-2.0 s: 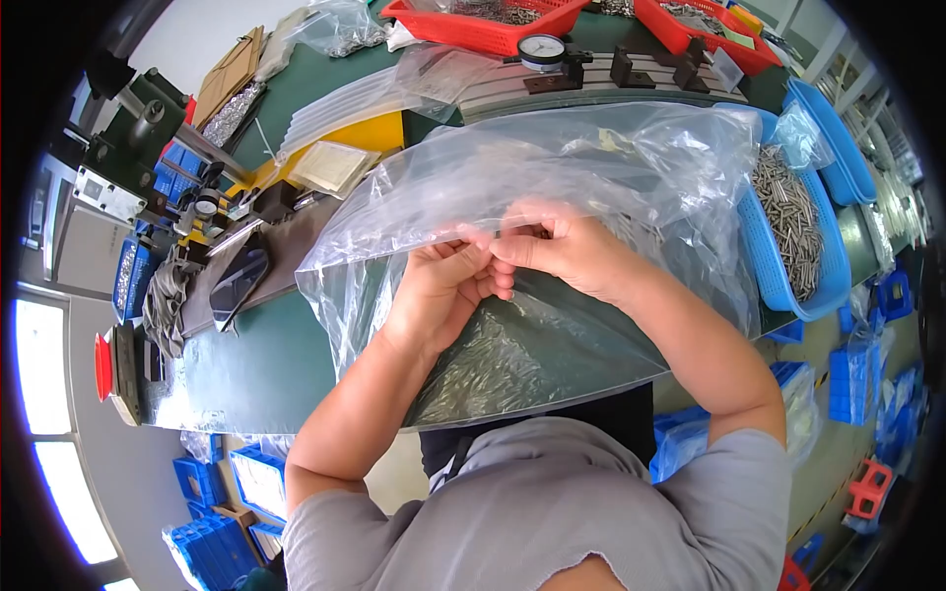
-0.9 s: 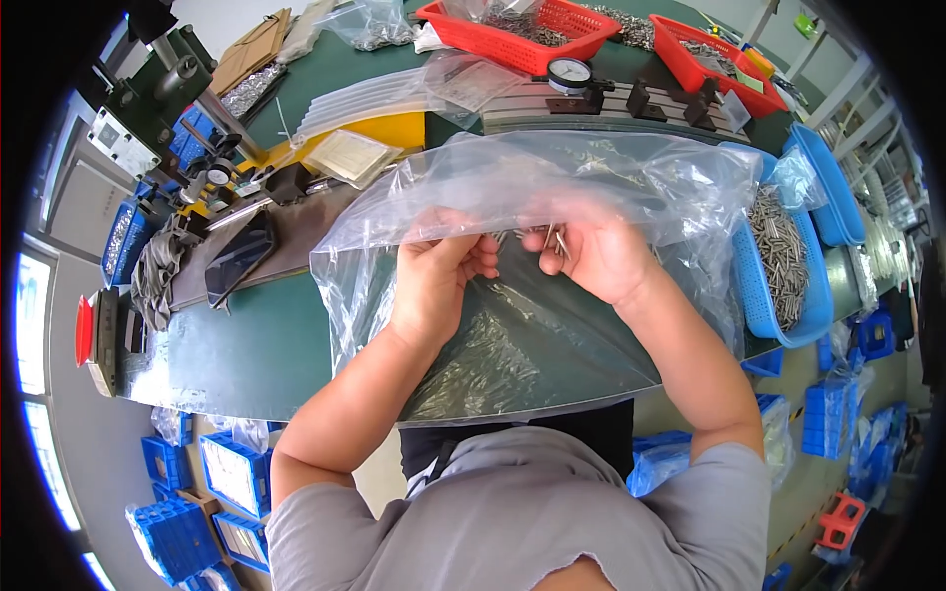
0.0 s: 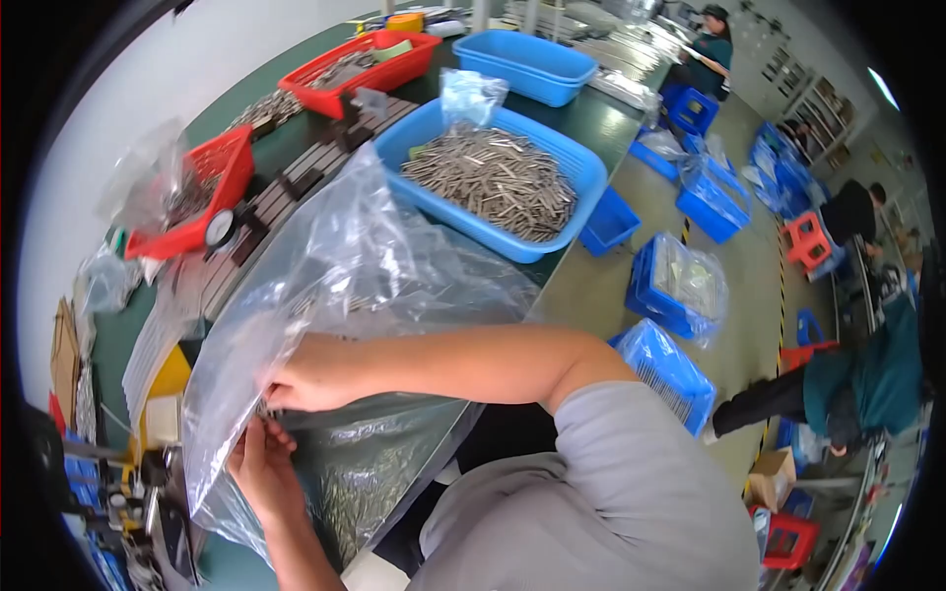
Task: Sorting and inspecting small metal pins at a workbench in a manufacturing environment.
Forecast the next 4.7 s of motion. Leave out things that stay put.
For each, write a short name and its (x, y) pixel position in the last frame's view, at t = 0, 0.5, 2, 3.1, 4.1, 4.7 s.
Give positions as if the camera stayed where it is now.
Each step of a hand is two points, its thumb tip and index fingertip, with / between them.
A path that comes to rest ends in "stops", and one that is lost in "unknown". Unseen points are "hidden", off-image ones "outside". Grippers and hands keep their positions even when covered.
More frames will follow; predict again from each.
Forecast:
bunch of small metal pins: (268, 409) hidden hidden hidden hidden (295, 395)
left hand: (250, 418)/(258, 415) (255, 427)/(260, 422) (228, 410)/(241, 400) (216, 422)/(229, 411) (225, 420)/(241, 419) (241, 428)/(244, 413)
right hand: (280, 403)/(280, 396) (272, 437)/(279, 423) (234, 411)/(232, 397) (233, 422)/(238, 414) (289, 396)/(296, 395) (300, 382)/(296, 372)

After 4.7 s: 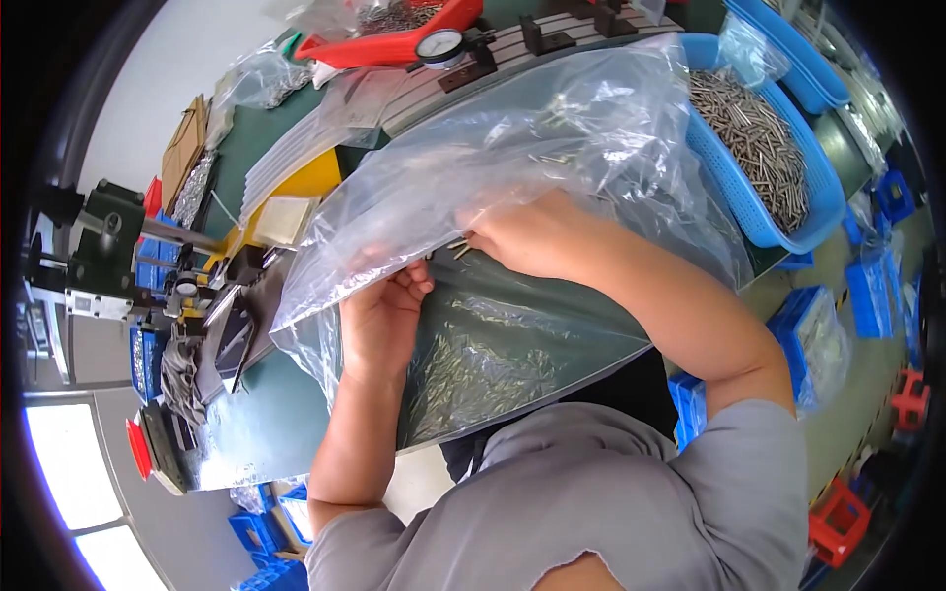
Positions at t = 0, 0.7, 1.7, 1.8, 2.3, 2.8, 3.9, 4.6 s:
bunch of small metal pins: (461, 247) hidden hidden (437, 253) (435, 245) (786, 98) hidden hidden
left hand: (381, 257)/(392, 243) (410, 256)/(415, 249) (427, 255)/(442, 248) (419, 254)/(437, 243) (409, 254)/(423, 249) (411, 245)/(423, 239) (418, 246)/(421, 236) (438, 259)/(449, 259)
right hand: (475, 235)/(473, 224) (460, 237)/(454, 223) (452, 242)/(448, 244) (450, 236)/(439, 234) (453, 244)/(459, 232) (762, 96)/(762, 88) (482, 227)/(484, 216) (441, 259)/(454, 250)

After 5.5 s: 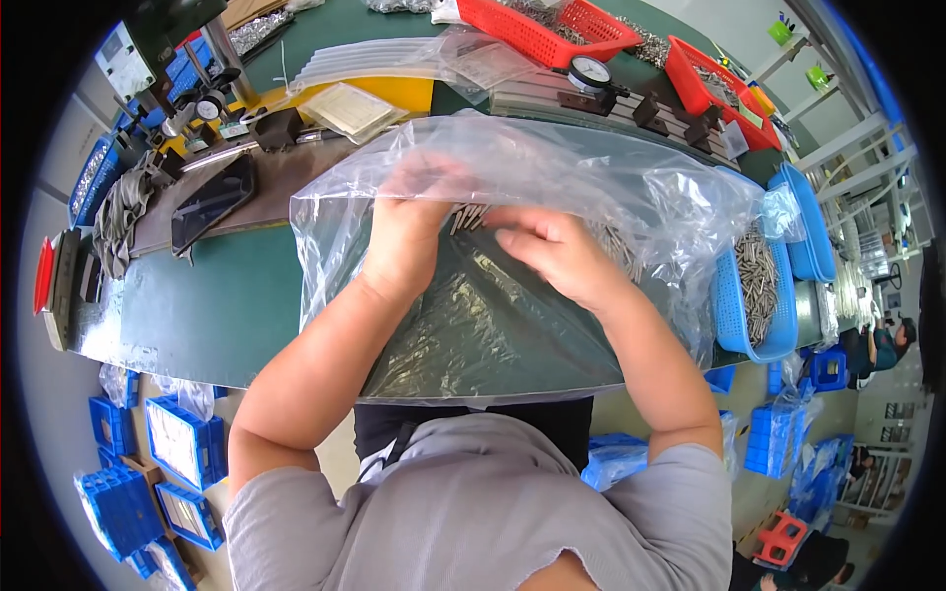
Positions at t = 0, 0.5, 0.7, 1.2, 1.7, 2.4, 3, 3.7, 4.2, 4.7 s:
bunch of small metal pins: hidden hidden hidden hidden hidden hidden (505, 271) (497, 267) (521, 222) (518, 223)
left hand: (460, 180)/(458, 169) (502, 211)/(504, 207) (505, 211)/(503, 203) (484, 200)/(483, 186) (469, 186)/(466, 173) (481, 198)/(482, 185) (479, 197)/(484, 193) (483, 201)/(487, 198) (482, 203)/(487, 198) (500, 218)/(508, 219)
right hand: (502, 236)/(495, 234) (588, 204)/(587, 177) (580, 208)/(575, 182) (531, 249)/(522, 227) (479, 261)/(476, 234) (506, 285)/(506, 271) (520, 274)/(512, 262) (514, 266)/(512, 255) (535, 225)/(538, 215) (531, 222)/(534, 218)

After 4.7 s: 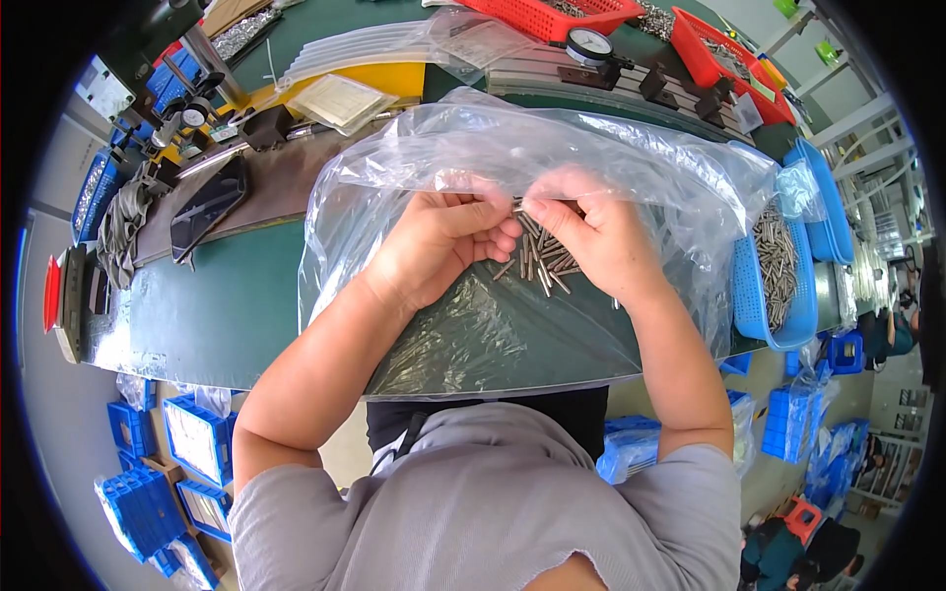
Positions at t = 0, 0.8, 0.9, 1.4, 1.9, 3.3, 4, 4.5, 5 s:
bunch of small metal pins: (519, 207) (551, 222) (549, 231) (530, 197) (519, 215) hidden (524, 201) (515, 203) (568, 197)
left hand: (499, 203)/(508, 204) (470, 182)/(482, 180) (467, 178)/(479, 178) (485, 192)/(497, 192) (501, 205)/(509, 207) (478, 182)/(486, 183) (496, 201)/(507, 202) (497, 198)/(507, 201) (484, 184)/(495, 188)
right hand: (532, 206)/(536, 201) (555, 175)/(531, 171) (520, 253)/(513, 246) (552, 195)/(548, 187) (530, 213)/(529, 211) (524, 239)/(534, 229) (548, 199)/(542, 188) (530, 198)/(523, 200) (562, 184)/(552, 187)

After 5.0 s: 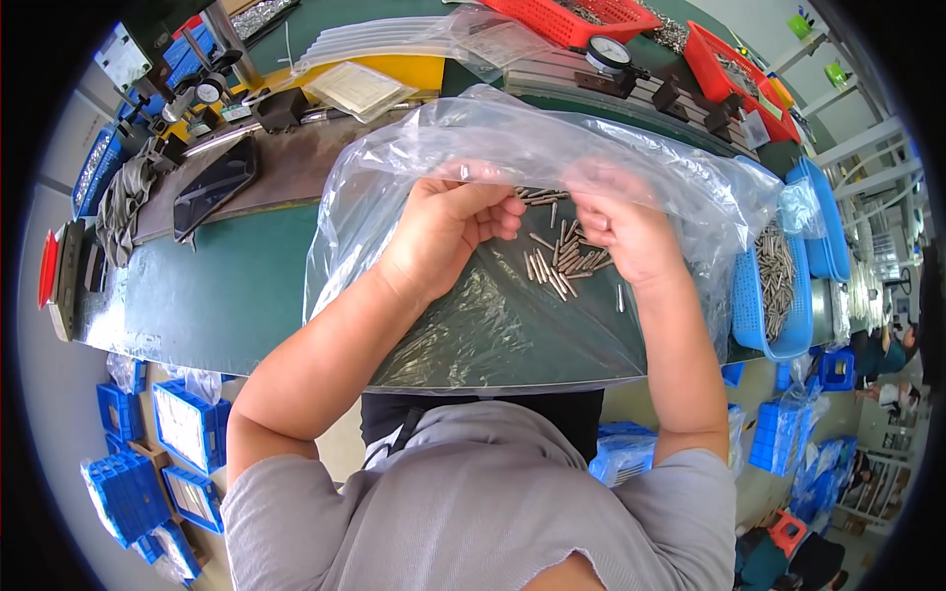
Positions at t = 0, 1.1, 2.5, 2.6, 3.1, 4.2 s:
bunch of small metal pins: (581, 199) (530, 209) (543, 199) (538, 200) (605, 205) hidden
left hand: (501, 180)/(511, 184) (515, 200)/(525, 204) (516, 197)/(525, 202) (513, 197)/(522, 202) (509, 190)/(519, 194) (502, 184)/(514, 191)
right hand: (576, 186)/(566, 188) (547, 207)/(536, 207) (567, 193)/(558, 187) (561, 195)/(552, 190) (584, 184)/(575, 179) (531, 233)/(542, 227)

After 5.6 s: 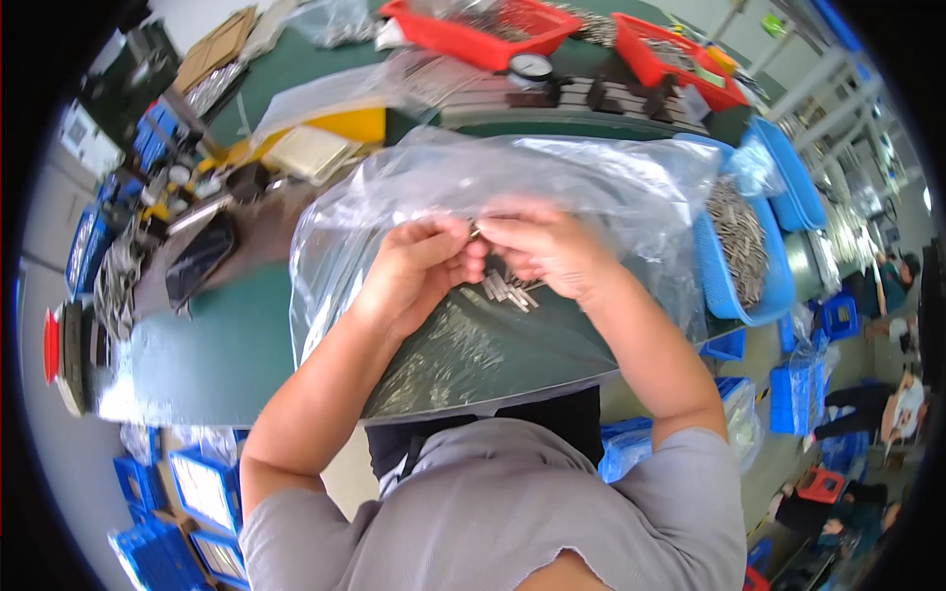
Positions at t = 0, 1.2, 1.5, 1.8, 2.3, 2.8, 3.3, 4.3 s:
bunch of small metal pins: (476, 229) (724, 204) hidden hidden hidden hidden hidden hidden
bunch of small metal pins: hidden hidden hidden hidden hidden (489, 268) (476, 240) (470, 240)
left hand: (452, 231)/(465, 232) (431, 231)/(435, 231) (422, 226)/(428, 221) (437, 225)/(446, 229) (433, 195)/(444, 202) (437, 202)/(448, 207) (448, 242)/(458, 244) (444, 239)/(456, 240)
right hand: (481, 231)/(476, 232) (723, 208)/(722, 204) (691, 213)/(693, 205) (521, 278)/(522, 271) (489, 287)/(488, 281) (504, 273)/(503, 269) (488, 231)/(481, 229) (488, 228)/(482, 220)

